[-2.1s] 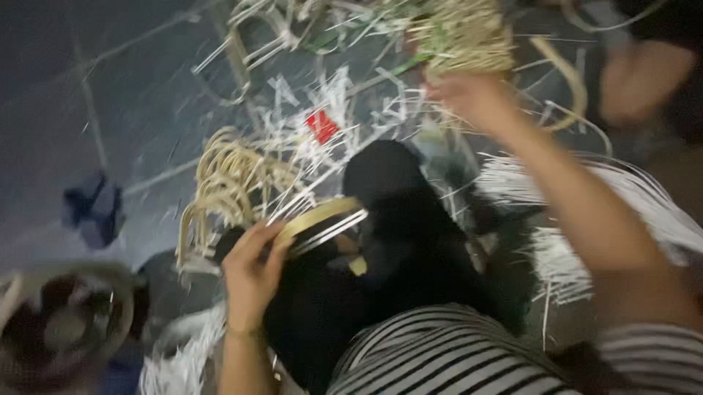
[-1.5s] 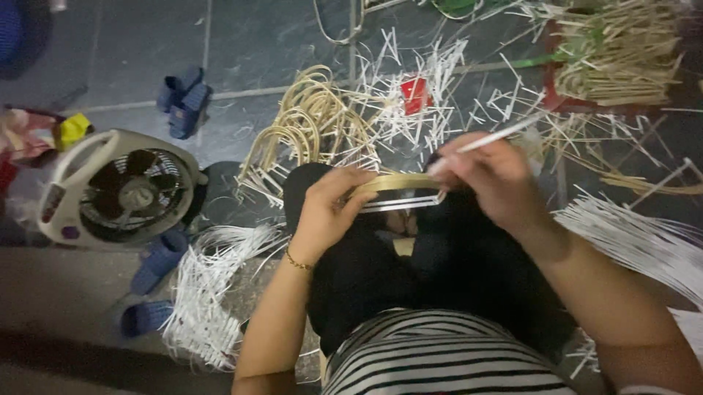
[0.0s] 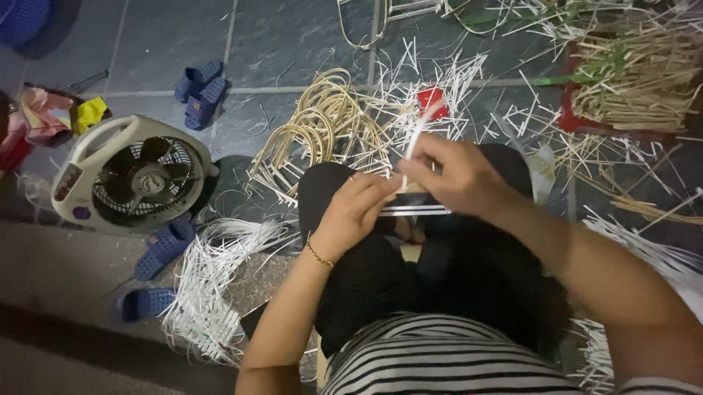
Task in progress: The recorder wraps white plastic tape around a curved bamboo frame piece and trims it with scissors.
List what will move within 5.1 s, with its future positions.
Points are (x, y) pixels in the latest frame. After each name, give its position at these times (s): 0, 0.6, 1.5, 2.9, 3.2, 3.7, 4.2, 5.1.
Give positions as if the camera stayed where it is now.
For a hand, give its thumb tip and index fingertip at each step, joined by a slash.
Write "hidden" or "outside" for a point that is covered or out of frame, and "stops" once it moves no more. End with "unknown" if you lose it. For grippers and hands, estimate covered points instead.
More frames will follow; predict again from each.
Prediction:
curved bamboo frame with white crossbars: (409, 200) (407, 195) (423, 202) (409, 201) (420, 201) (413, 200) stops
white plastic tape strip: (415, 140) (402, 188) (399, 180) (454, 237) (487, 168) (427, 187) (478, 196) (429, 276)
left hand: (388, 199)/(398, 181) (393, 196)/(397, 178) (401, 209)/(405, 193) (404, 195)/(404, 193) (410, 214)/(404, 191) (405, 209)/(407, 196) (404, 219)/(407, 204) (405, 212)/(407, 198)
right hand: (405, 167)/(408, 166) (426, 196)/(427, 198) (401, 173)/(403, 182) (412, 208)/(416, 201) (404, 159)/(414, 168) (449, 194)/(454, 188) (416, 180)/(420, 177) (430, 242)/(423, 235)

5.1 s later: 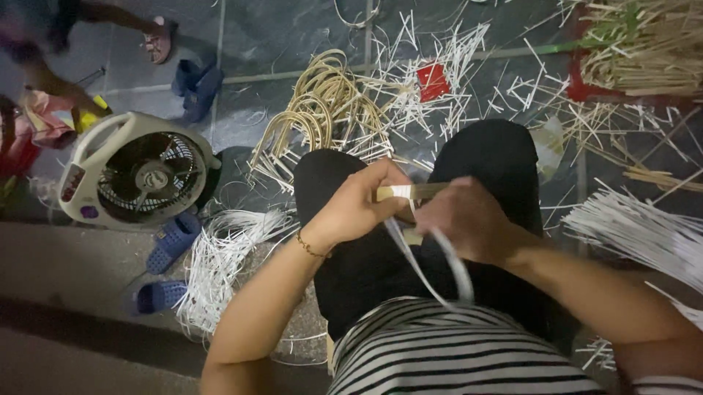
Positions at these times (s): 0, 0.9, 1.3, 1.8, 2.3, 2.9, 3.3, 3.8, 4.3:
white plastic tape strip: (428, 269) (415, 214) (413, 236) (357, 231) (303, 175) (384, 218) (462, 240) (457, 145) (440, 142)
left hand: (403, 203)/(404, 189) (404, 203)/(411, 188) (399, 205)/(387, 182) (383, 207)/(386, 186) (381, 200)/(385, 180) (392, 197)/(394, 183) (394, 200)/(401, 186) (409, 205)/(403, 178) (403, 203)/(410, 183)
right hand: (429, 233)/(421, 227) (437, 213)/(429, 205) (382, 174)/(384, 171) (369, 168)/(372, 170) (341, 153)/(354, 152) (402, 224)/(392, 218) (420, 221)/(419, 217) (433, 170)/(430, 177) (432, 163)/(436, 167)

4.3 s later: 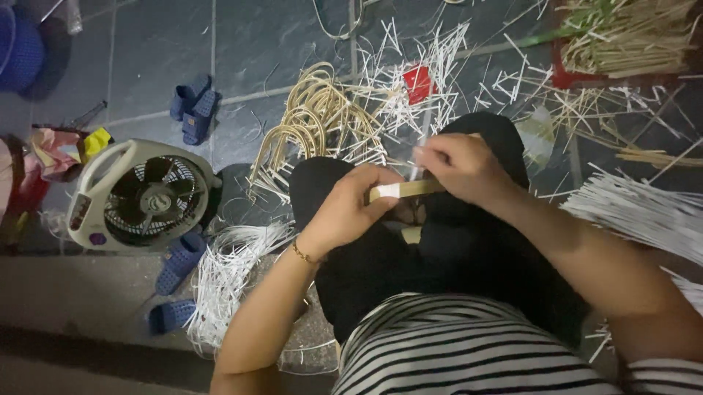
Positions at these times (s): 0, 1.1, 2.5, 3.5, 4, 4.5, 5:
curved bamboo frame with white crossbars: (404, 190) (412, 191) (390, 200) (389, 198) (399, 192) (407, 189) (394, 191)
white plastic tape strip: (424, 137) (483, 165) (404, 171) (381, 160) (373, 145) (492, 248) (438, 245)
left hand: (391, 202)/(397, 181) (405, 205)/(398, 188) (406, 207)/(380, 185) (405, 201)/(379, 179) (396, 188)/(372, 160) (399, 187)/(382, 165) (391, 187)/(381, 163)
right hand: (418, 159)/(423, 162) (457, 59)/(452, 73) (394, 189)/(393, 182) (398, 193)/(391, 177) (403, 190)/(398, 163) (427, 207)/(422, 202) (396, 211)/(393, 208)

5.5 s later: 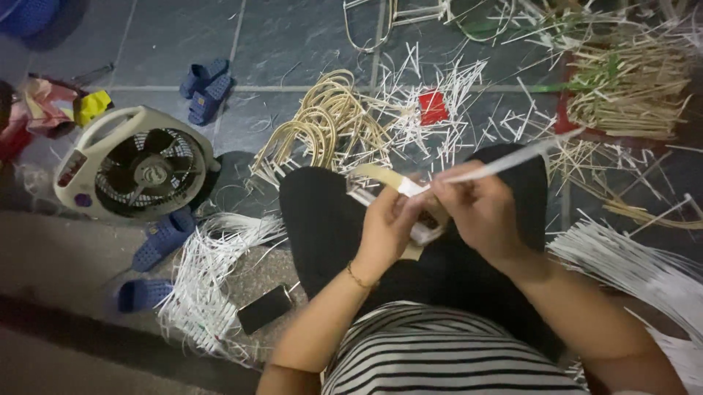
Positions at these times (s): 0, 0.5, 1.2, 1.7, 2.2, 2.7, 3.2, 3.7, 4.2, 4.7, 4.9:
curved bamboo frame with white crossbars: (395, 197) (410, 211) (386, 215) (463, 215) (403, 218) (469, 246) (469, 244) (490, 242) (465, 229) (432, 217) (405, 190)
white plastic tape strip: (494, 167) (490, 210) (457, 185) (382, 182) (402, 172) (399, 212) (399, 213) (400, 212) (393, 216) (391, 214) (400, 206)
left hand: (420, 198)/(424, 177) (405, 225)/(401, 196) (347, 162)/(353, 145) (373, 187)/(377, 189) (371, 197)/(376, 197) (385, 207)/(389, 205) (385, 209)/(387, 207) (390, 213)/(393, 209) (388, 210)/(392, 209) (394, 210)/(398, 208) (392, 207)/(395, 208)
right hand: (441, 186)/(441, 183) (442, 207)/(441, 200) (489, 170)/(490, 144) (399, 177)/(396, 176) (439, 190)/(426, 189) (402, 225)/(399, 213) (395, 220)/(393, 207) (396, 220)/(390, 205) (404, 220)/(400, 210) (409, 210)/(405, 191) (413, 204)/(412, 191)

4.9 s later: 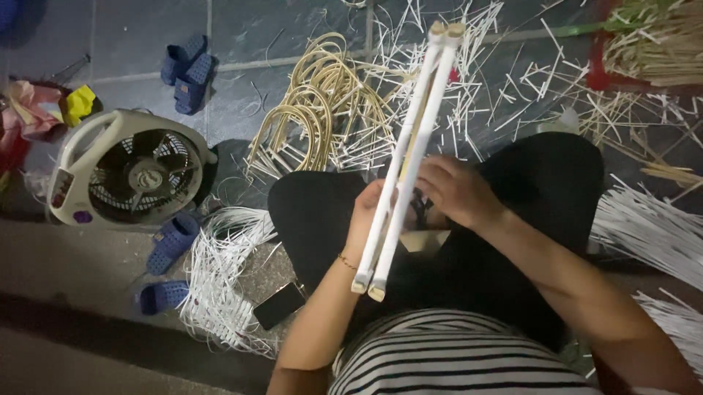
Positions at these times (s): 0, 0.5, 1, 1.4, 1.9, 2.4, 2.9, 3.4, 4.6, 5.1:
curved bamboo frame with white crossbars: (409, 170) (369, 161) (400, 190) (439, 186) (492, 204) (505, 199) (491, 187) (446, 168) (491, 176) (427, 130)
white plastic tape strip: (404, 189) (441, 157) (483, 135) (417, 193) (432, 189) (426, 185) (424, 174) hidden (602, 157) (583, 139)
green-handled scissors: hidden hidden hidden hidden hidden hidden hidden hidden (553, 279) (575, 274)
left hand: (396, 191)/(399, 190) (401, 188)/(408, 186) (396, 195)/(412, 197) (400, 185)/(414, 189) (408, 188)/(420, 188) (406, 188)/(422, 190) (406, 183)/(422, 185) (419, 188)/(433, 194) (476, 188)/(496, 194) (486, 187)/(506, 173)
right hand: (418, 186)/(416, 172) (425, 174)/(433, 166) (501, 130)/(480, 138) (422, 190)/(421, 175) (418, 207)/(416, 194) (417, 207)/(416, 192) (420, 204)/(417, 187) (445, 185)/(440, 170) (563, 301)/(575, 294) (567, 281)/(582, 266)

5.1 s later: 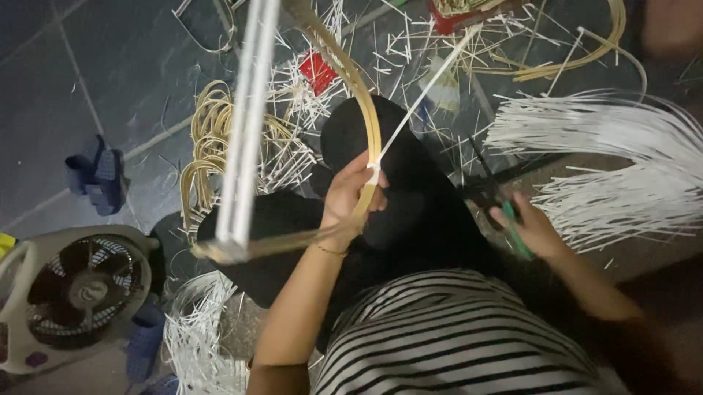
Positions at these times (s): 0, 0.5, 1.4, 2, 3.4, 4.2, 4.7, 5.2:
curved bamboo frame with white crossbars: (297, 143) (303, 111) (265, 192) (291, 200) (305, 219) (304, 220) (311, 216) (306, 232)
green-handled scissors: (500, 206) (442, 191) (512, 254) hidden hidden hidden hidden hidden
white plastic tape strip: hidden hidden (555, 219) (495, 158) (338, 296) (315, 251) (331, 201) (279, 189)
left hand: (369, 169)/(383, 150) (379, 169)/(390, 153) (232, 201)/(215, 210) (224, 198)/(225, 195) (286, 234)/(279, 216) (293, 230)/(297, 219) (292, 232)/(288, 220) (298, 249)/(292, 230)
right hand: (494, 216)/(502, 197) (439, 213)/(455, 186) (562, 179)/(559, 195) (492, 169)/(487, 160) (296, 239)/(283, 238) (310, 218)/(306, 217) (306, 241)/(307, 239) (298, 217)/(316, 215)

